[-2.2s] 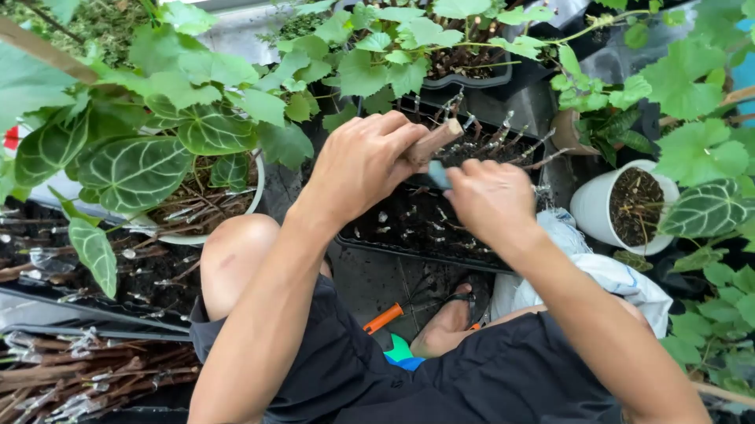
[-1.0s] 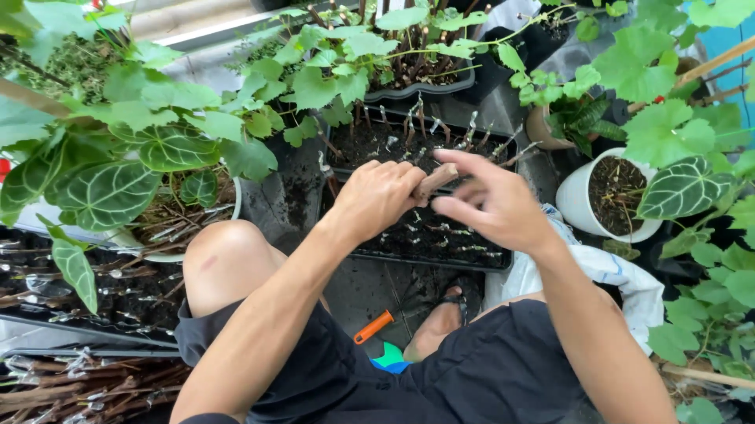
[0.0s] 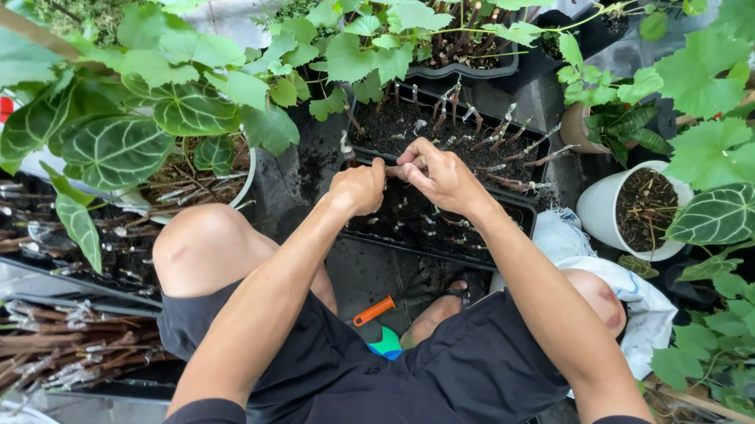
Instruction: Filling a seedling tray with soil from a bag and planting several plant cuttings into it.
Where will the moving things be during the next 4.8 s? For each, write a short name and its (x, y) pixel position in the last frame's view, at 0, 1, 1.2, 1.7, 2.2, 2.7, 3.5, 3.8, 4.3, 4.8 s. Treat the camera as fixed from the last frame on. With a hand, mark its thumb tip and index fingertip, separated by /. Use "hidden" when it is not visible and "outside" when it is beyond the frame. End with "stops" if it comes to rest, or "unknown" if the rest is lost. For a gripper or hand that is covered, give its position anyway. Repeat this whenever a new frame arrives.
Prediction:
short wooden stick: (403, 172) (402, 159) (391, 166) (387, 161) (397, 162) (391, 172) (407, 176) (421, 178) (413, 201) (391, 204)
left hand: (377, 195)/(375, 169) (347, 152)/(349, 144) (346, 160)/(352, 159) (350, 158)/(349, 154) (348, 153)/(353, 147) (346, 150)/(352, 145) (371, 159)/(371, 154) (384, 190)/(378, 180) (379, 175)/(386, 172) (383, 171)/(378, 161)
right hand: (408, 167)/(407, 163) (415, 153)/(418, 146) (398, 166)/(398, 155) (392, 156)/(393, 144) (409, 159)/(411, 151) (399, 172)/(401, 167) (415, 178)/(417, 168) (428, 178)/(434, 170) (417, 204)/(420, 197) (398, 210)/(401, 206)

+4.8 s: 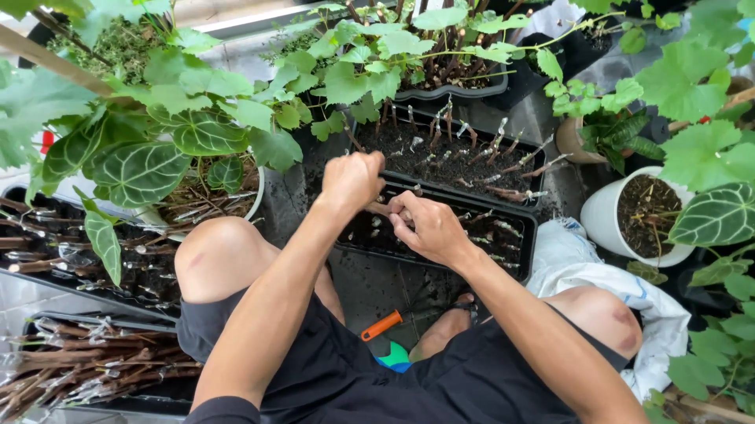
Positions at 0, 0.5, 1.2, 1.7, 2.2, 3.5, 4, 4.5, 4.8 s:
short wooden stick: (386, 211) (371, 217) (396, 187) (389, 164) (371, 175) (390, 177) (411, 185) (406, 207) (399, 219)
left hand: (381, 183)/(375, 174) (362, 176)/(351, 150) (346, 172)/(350, 168) (343, 174)/(348, 168) (347, 172)/(352, 158) (345, 160)/(350, 147) (349, 164)/(352, 152) (370, 187)/(372, 178) (379, 200)/(380, 205)
right hand: (393, 217)/(396, 213) (376, 226)/(379, 221) (407, 173)/(411, 168) (412, 140)/(416, 137) (376, 170)/(375, 161) (401, 169)/(402, 161) (420, 177)/(423, 173) (416, 206)/(417, 202) (406, 230)/(407, 222)

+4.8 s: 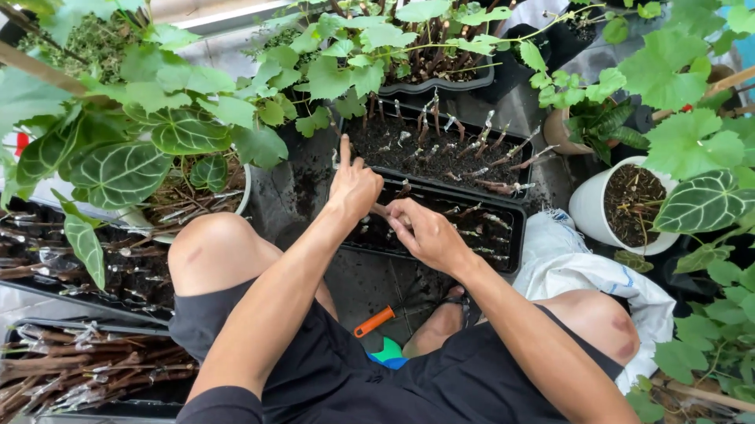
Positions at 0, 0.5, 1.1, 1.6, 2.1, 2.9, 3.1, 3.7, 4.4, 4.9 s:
short wooden stick: (386, 213) (378, 226) (379, 218) (357, 213) (351, 202) (372, 183) (368, 182) (362, 175) (381, 177) (401, 187)
left hand: (367, 195)/(368, 199) (370, 188)/(373, 195) (370, 186)/(372, 174) (342, 171)/(341, 160) (350, 162)/(354, 158) (338, 163)/(344, 158) (334, 165)/(341, 159) (332, 166)/(341, 156) (333, 169)/(341, 157) (347, 181)/(346, 156)
right hand: (393, 224)/(394, 216) (381, 252)/(382, 242) (392, 227)/(394, 222) (362, 221)/(365, 215) (346, 209)/(351, 203) (387, 162)/(389, 163) (382, 161)/(384, 162) (373, 168)/(371, 163) (388, 171)/(390, 166) (412, 178)/(414, 176)

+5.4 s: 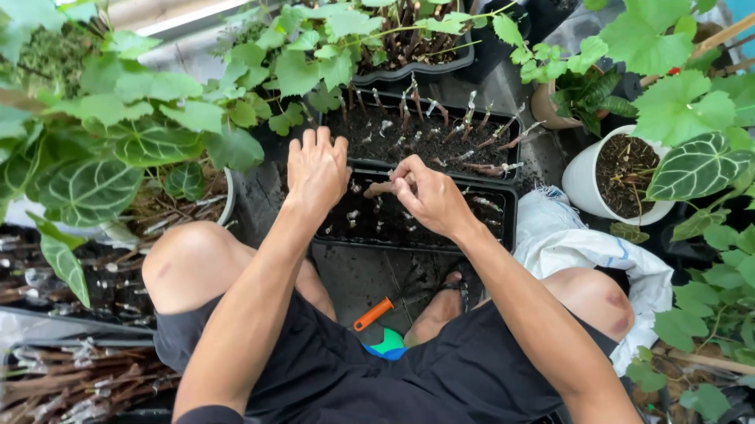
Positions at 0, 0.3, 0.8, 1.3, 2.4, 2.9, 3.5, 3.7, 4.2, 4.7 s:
short wooden stick: (387, 187) (382, 191) (378, 208) (371, 229) (373, 235) (366, 250) (357, 256) (357, 256) (373, 256) (390, 254)
left hand: (346, 172)/(338, 147) (349, 213)/(349, 213) (348, 241)/(342, 238) (350, 233)/(349, 213) (344, 236)/(346, 230) (348, 227)/(347, 226) (342, 222)/(342, 222) (332, 214)/(329, 217) (333, 212)/(331, 216) (350, 214)/(353, 213)
right hand: (400, 185)/(400, 179) (388, 194)/(389, 185) (376, 215)/(380, 207) (375, 238)/(375, 231) (377, 243)/(379, 233) (377, 271)/(375, 261) (365, 285)/(366, 275) (365, 287)/(363, 276) (384, 279)/(382, 271) (400, 281)/(400, 273)

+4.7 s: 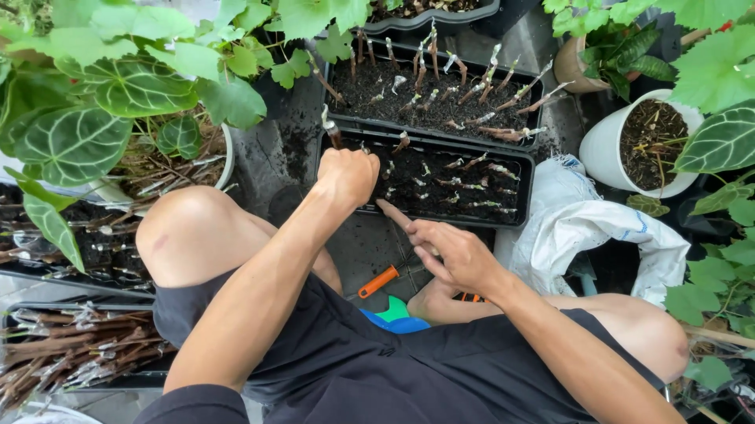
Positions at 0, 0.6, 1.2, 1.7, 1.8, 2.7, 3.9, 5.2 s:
short wooden stick: (403, 221) (422, 201) (438, 199) (444, 198) (441, 196) (458, 182) (469, 190) (495, 177)
left hand: (359, 176)/(362, 176) (375, 178)/(379, 174) (383, 184)/(390, 168) (380, 184)/(393, 167) (381, 184)/(393, 168) (416, 181)/(419, 179) (410, 184)/(412, 180) (421, 185)/(436, 172)
right hand: (414, 250)/(414, 242) (433, 223)/(435, 216) (446, 222)/(451, 217) (452, 210)/(459, 202) (448, 208)/(453, 200) (463, 198)/(466, 190) (475, 193)/(478, 185) (504, 177)/(502, 174)

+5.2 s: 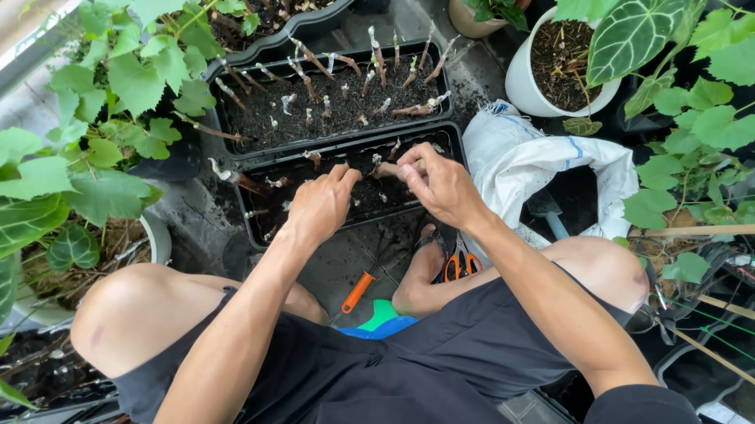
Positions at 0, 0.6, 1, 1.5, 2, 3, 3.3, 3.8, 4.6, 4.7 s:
short wooden stick: (399, 171) (395, 171) (398, 172) (400, 169) (392, 166) (420, 159) (426, 156) (437, 150) (450, 147) (451, 147)
left hand: (344, 198)/(354, 180) (355, 202)/(371, 168) (358, 201)/(377, 168) (360, 197)/(380, 176) (352, 195)/(372, 176) (354, 211)/(377, 174) (356, 211)/(378, 171) (355, 212)/(371, 176) (353, 214)/(366, 180) (353, 214)/(365, 181)
right hand: (406, 169)/(405, 165) (404, 169)/(404, 165) (396, 177)/(398, 172) (406, 163)/(405, 161) (398, 166)/(397, 164) (431, 156)/(432, 157) (435, 154)/(436, 155) (448, 143)/(450, 145) (460, 140)/(461, 141) (462, 142)/(463, 142)

